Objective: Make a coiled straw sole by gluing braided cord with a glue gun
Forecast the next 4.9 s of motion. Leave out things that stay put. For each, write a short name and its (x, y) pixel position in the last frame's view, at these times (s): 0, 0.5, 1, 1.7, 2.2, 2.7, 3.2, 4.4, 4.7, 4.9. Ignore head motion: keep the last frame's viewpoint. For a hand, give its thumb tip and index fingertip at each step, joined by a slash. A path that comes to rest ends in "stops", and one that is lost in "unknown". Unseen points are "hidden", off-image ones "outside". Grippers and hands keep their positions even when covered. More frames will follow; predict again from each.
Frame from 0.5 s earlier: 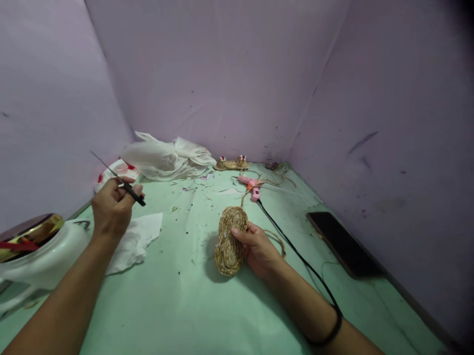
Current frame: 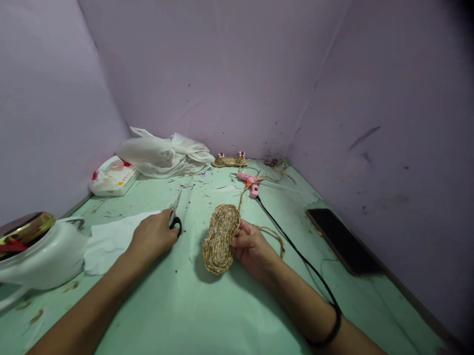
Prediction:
left hand: (183, 228)/(180, 223) (219, 245)/(218, 241) (219, 245)/(221, 240) (220, 248)/(221, 242) (221, 249)/(222, 245) (221, 251)/(222, 246) (223, 252)/(223, 248) (224, 253)/(223, 250) stops
right hand: (230, 247)/(225, 222) (229, 242)/(226, 225) (227, 239)/(230, 233) (228, 241)/(232, 236) (227, 244)/(228, 239) (228, 245)/(224, 239) stops

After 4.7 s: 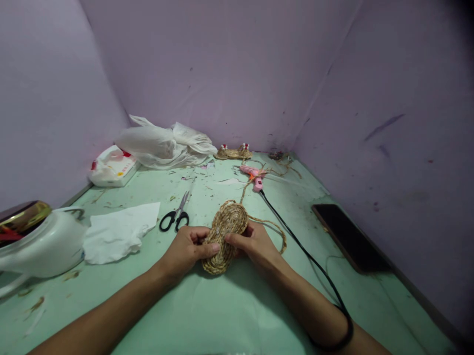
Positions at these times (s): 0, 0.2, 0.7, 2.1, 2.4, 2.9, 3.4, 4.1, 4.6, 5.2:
coiled straw sole with braided cord: (224, 237) (224, 238) (225, 238) (215, 245) (212, 244) (220, 238) (218, 232) (214, 232) (218, 232) (209, 238)
left hand: (225, 250)/(224, 246) (225, 250)/(224, 248) (226, 249)/(226, 245) (220, 271)/(223, 244) (215, 266)/(218, 244) (210, 261)/(219, 234) (213, 252)/(220, 239) (208, 241)/(212, 229) (213, 246)/(217, 242) (197, 246)/(203, 233)
right hand: (224, 238)/(224, 231) (225, 237)/(225, 232) (225, 238)/(225, 234) (236, 252)/(218, 238) (234, 248)/(216, 236) (221, 248)/(220, 251) (225, 241)/(215, 241) (225, 246)/(212, 242) (218, 245)/(213, 248) (223, 248)/(211, 241)

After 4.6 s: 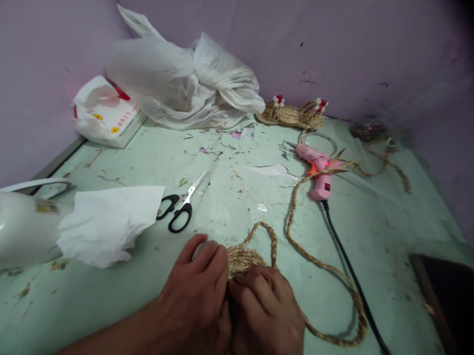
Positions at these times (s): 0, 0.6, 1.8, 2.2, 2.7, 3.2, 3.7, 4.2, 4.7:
coiled straw sole with braided cord: (238, 262) (223, 280) (286, 283) (277, 281) (256, 333) (251, 345) (243, 342) outside (257, 320)
left hand: (227, 295)/(234, 284) (204, 285)/(216, 262) (251, 277)/(242, 248) (259, 305)/(248, 283) (267, 307)/(255, 275) (275, 317)/(256, 291) (275, 320)/(253, 290) (278, 338)/(257, 309) (268, 341)/(256, 309)
right hand: (236, 291)/(227, 289) (244, 307)/(227, 295) (278, 327)/(264, 273) (295, 323)/(276, 270) (290, 323)/(268, 287) (289, 318)/(264, 284) (287, 320)/(266, 292) (282, 325)/(266, 299) (297, 319)/(275, 281)

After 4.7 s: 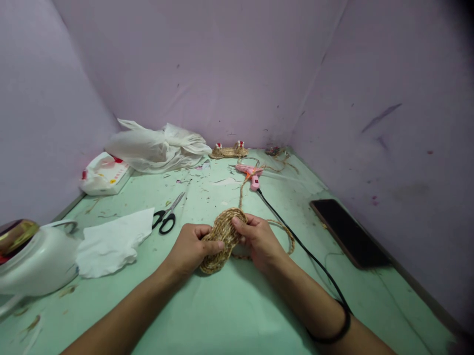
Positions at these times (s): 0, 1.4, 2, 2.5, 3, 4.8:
coiled straw sole with braided cord: (221, 241) (204, 223) (192, 219) (191, 221) (205, 232) (222, 259)
pink glue gun: (250, 174) (250, 174) (254, 159) (283, 126) (266, 236) (254, 201)
left hand: (228, 247)/(224, 245) (207, 224)/(200, 228) (195, 220)/(189, 222) (195, 221)/(189, 225) (208, 231)/(202, 236) (226, 260)/(223, 262)
right hand: (229, 218)/(228, 221) (264, 185)/(266, 185) (253, 154)/(252, 154) (277, 169)/(279, 150) (269, 257)/(258, 253) (240, 235)/(243, 223)

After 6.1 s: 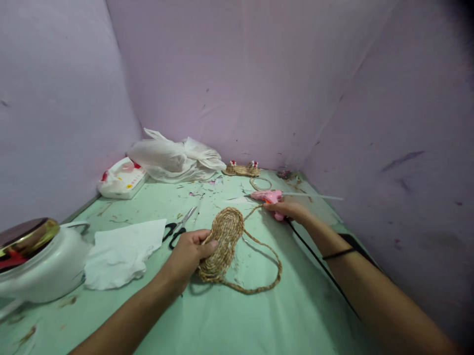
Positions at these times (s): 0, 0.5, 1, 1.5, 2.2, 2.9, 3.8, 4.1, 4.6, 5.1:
coiled straw sole with braided cord: (221, 244) (222, 258) (220, 266) (233, 261) (229, 261) (227, 268) (224, 249) (216, 239) (215, 242) (224, 256)
pink glue gun: (271, 200) (272, 210) stops
left hand: (225, 243)/(222, 246) (231, 245)/(225, 251) (228, 254)/(220, 262) (227, 275)/(229, 253) (221, 266)/(223, 272) (219, 259)/(221, 268) (228, 252)/(222, 235) (219, 243)/(213, 228) (214, 245)/(212, 230) (225, 255)/(226, 228)
right hand: (268, 190)/(266, 190) (229, 250)/(229, 236) (227, 257)/(225, 245) (250, 279)/(246, 266) (241, 270)/(227, 271) (247, 267)/(235, 256) (255, 245)/(252, 228) unknown

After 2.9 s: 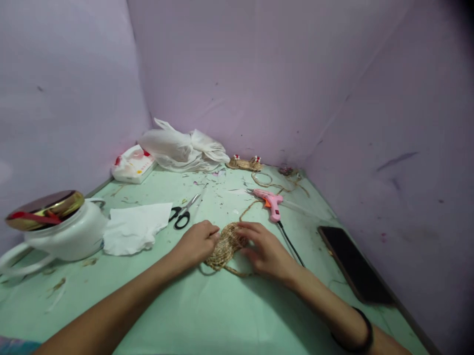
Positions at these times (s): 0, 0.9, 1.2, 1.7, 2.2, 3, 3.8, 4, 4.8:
black-handled scissors: (184, 210) (184, 210) (184, 210) (184, 210) (184, 210) (184, 210) (186, 203) (186, 201) (166, 182)
coiled straw sole with braided cord: (226, 246) (225, 227) (218, 218) (217, 221) (224, 232) (254, 241) (256, 260) stops
left hand: (219, 238)/(221, 246) (228, 229)/(223, 216) (220, 221)/(216, 209) (216, 222)/(215, 210) (226, 229)/(227, 210) (244, 223)/(237, 226) (178, 215)/(182, 211) (175, 215)/(179, 211) (170, 178)/(174, 184)
right hand: (244, 246)/(233, 236) (252, 225)/(251, 211) unknown

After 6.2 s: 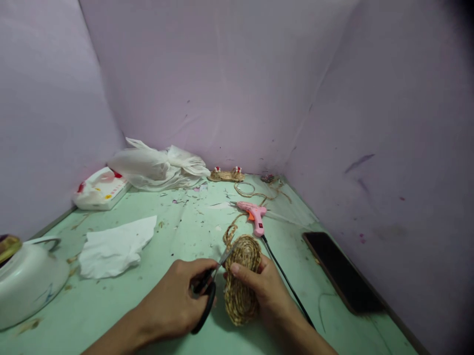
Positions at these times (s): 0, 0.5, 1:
coiled straw sole with braided cord: (243, 279) (242, 279) (251, 292)
right hand: (230, 266)/(234, 263) (231, 265)/(234, 261) (238, 274)/(235, 263)

